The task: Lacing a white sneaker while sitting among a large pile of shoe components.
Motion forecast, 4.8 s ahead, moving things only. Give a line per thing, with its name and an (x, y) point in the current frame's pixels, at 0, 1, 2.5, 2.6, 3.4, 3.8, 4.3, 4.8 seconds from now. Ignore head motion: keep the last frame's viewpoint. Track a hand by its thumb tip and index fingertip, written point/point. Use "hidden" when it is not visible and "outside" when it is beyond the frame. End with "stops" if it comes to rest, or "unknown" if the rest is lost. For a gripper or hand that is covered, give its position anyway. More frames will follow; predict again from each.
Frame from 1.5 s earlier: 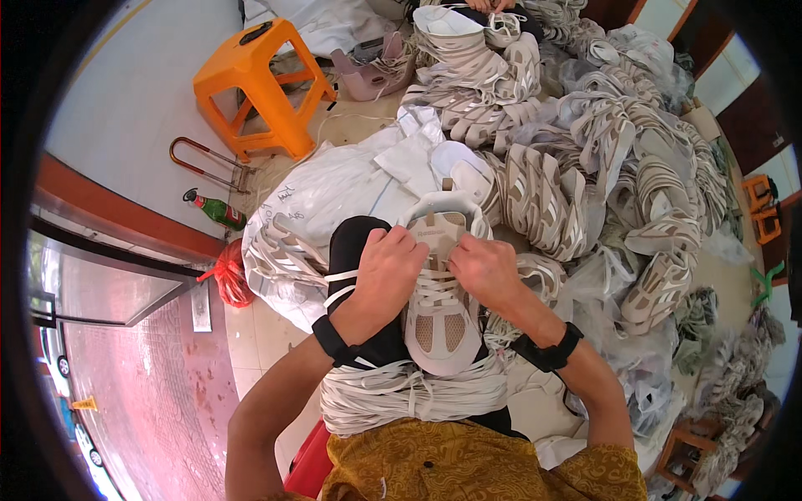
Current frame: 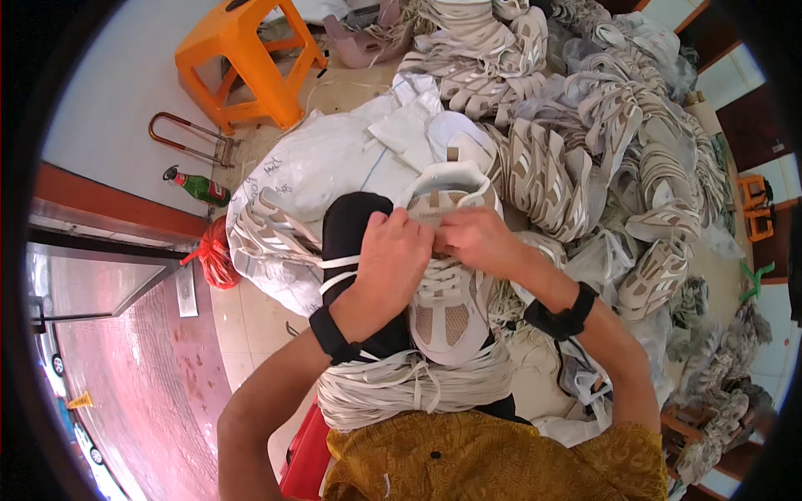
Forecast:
right hand: (445, 246)/(445, 241) (443, 237)/(439, 236) (441, 253)/(442, 247) (442, 253)/(443, 247) (431, 233)/(430, 221) (430, 243)/(433, 228) (462, 235)/(459, 228) (439, 241)/(439, 239)

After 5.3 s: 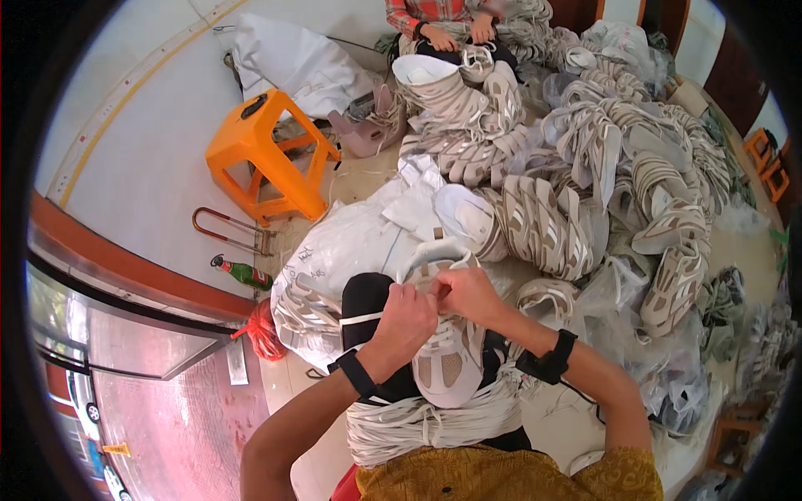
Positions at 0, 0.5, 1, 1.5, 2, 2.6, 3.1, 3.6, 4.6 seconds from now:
flat white shoelace: (440, 332) (438, 331) (431, 316) stops
left hand: (419, 316)/(420, 310) (412, 308)/(415, 296) (202, 297)/(203, 293) (286, 307)/(291, 290) (388, 311)/(386, 297) (389, 313)/(396, 306) (389, 303)/(391, 307) (389, 300)/(394, 303) (399, 304)/(398, 297)
right hand: (439, 303)/(438, 293) (441, 305)/(438, 293) (565, 229)/(562, 221) (559, 251)/(558, 234) (460, 322)/(464, 314) (469, 301)/(461, 293) (453, 297)/(456, 296) (459, 295)/(460, 291) (541, 249)/(549, 250)

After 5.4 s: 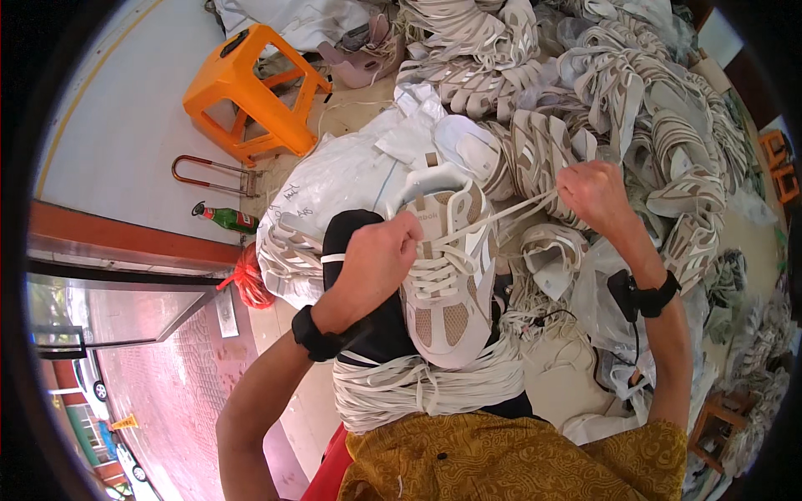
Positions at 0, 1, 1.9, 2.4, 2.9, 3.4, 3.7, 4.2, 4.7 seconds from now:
left hand: (409, 241)/(415, 236) (412, 250)/(415, 246) (410, 258)/(410, 263) (392, 223)/(408, 227) (417, 238)/(415, 238) (413, 235)/(411, 237) (410, 232)/(413, 238) (409, 242)/(409, 249) (419, 242)/(423, 243)
right hand: (566, 183)/(575, 188) (433, 244)/(433, 239) (451, 246)/(454, 238) (437, 234)/(442, 225) (440, 229)/(442, 220) (432, 221)/(437, 217) (439, 230)/(439, 225) (448, 239)/(442, 236) (515, 203)/(513, 199)

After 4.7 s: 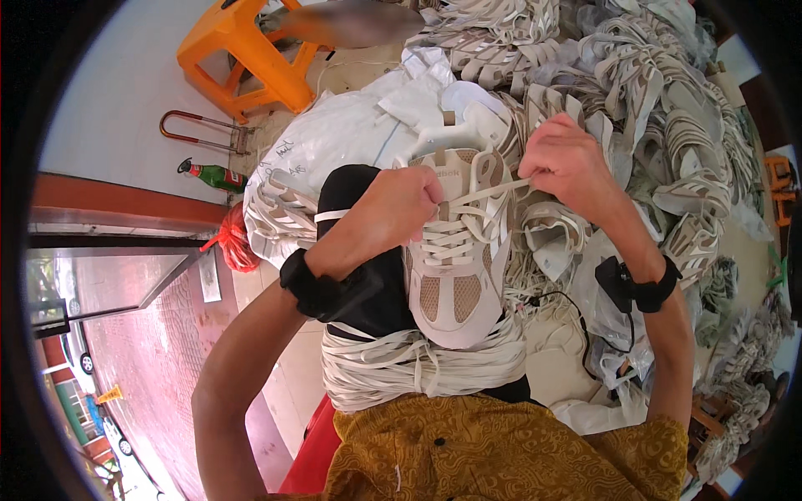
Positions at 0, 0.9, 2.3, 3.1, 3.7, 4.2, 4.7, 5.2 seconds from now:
left hand: (430, 204)/(433, 205) (421, 202)/(427, 193) (261, 201)/(259, 198) (258, 201)/(258, 201) (209, 176)/(222, 162) (127, 241)/(126, 237) (190, 192)/(193, 181) (405, 206)/(406, 198)
right hand: (539, 173)/(539, 168) (547, 177)/(549, 174) (491, 217)/(483, 202) (494, 197)/(491, 197) (545, 189)/(541, 187) (752, 228)/(749, 212) (744, 220)/(743, 212) (445, 227)/(436, 218)

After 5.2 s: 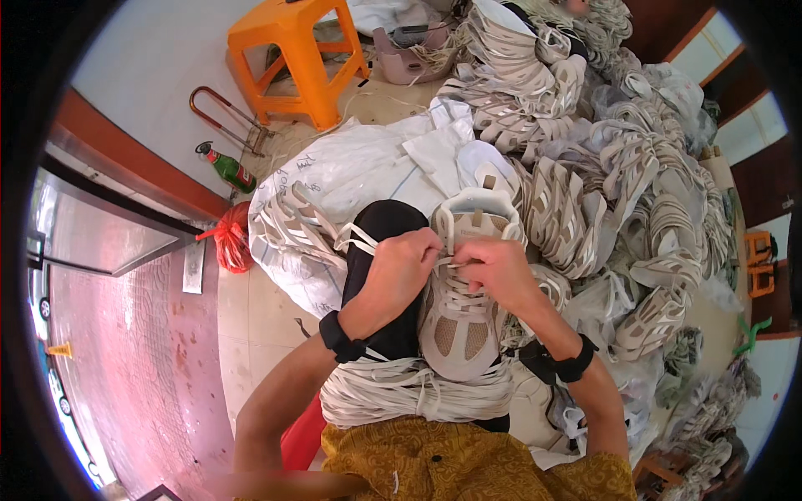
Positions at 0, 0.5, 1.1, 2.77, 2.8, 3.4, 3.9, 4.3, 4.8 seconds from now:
left hand: (432, 249)/(434, 242) (433, 261)/(434, 255) (432, 270)/(438, 260) (476, 258)/(472, 261) (476, 260)/(471, 262) (370, 157)/(372, 160) (270, 142)/(272, 142) (190, 183)/(193, 192) (262, 173)/(262, 164)
right hand: (463, 273)/(456, 265) (468, 287)/(456, 278) (467, 300)/(462, 295) (489, 282)/(494, 279) (490, 280)/(494, 277) (494, 269)/(493, 236) (611, 203)/(600, 205) (678, 234)/(671, 227) (624, 230)/(620, 232)

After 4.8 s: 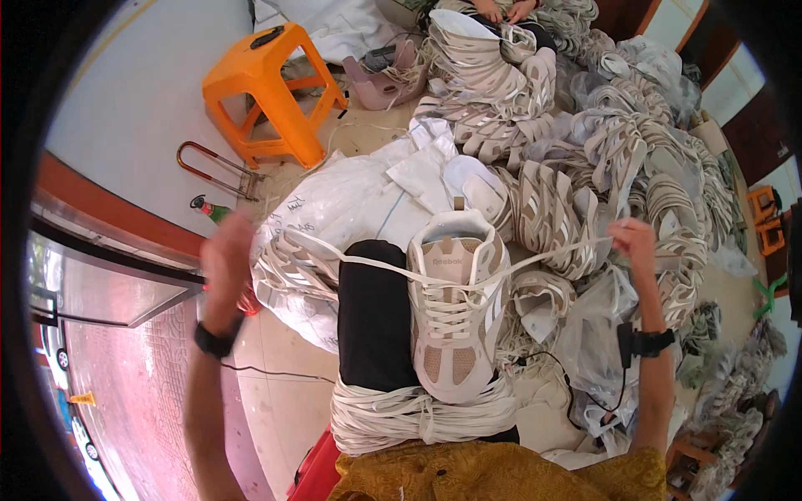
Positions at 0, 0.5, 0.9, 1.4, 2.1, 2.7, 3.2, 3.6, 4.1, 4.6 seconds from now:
left hand: (250, 230)/(250, 221) (419, 308)/(426, 294) (410, 290)/(412, 281) (418, 293)/(426, 286) (416, 292)/(420, 285) (417, 296)/(413, 295) (408, 275)/(408, 254) (342, 269)/(343, 267) (337, 231)/(346, 217) (156, 221)/(159, 212)
right hand: (616, 227)/(612, 229) (471, 283)/(465, 271) (460, 281)/(460, 270) (461, 285)/(469, 277) (456, 271)/(461, 269) (479, 262)/(483, 263) (490, 301)/(488, 290) (479, 278)/(478, 281) (723, 240)/(717, 233) (705, 233)/(705, 218)

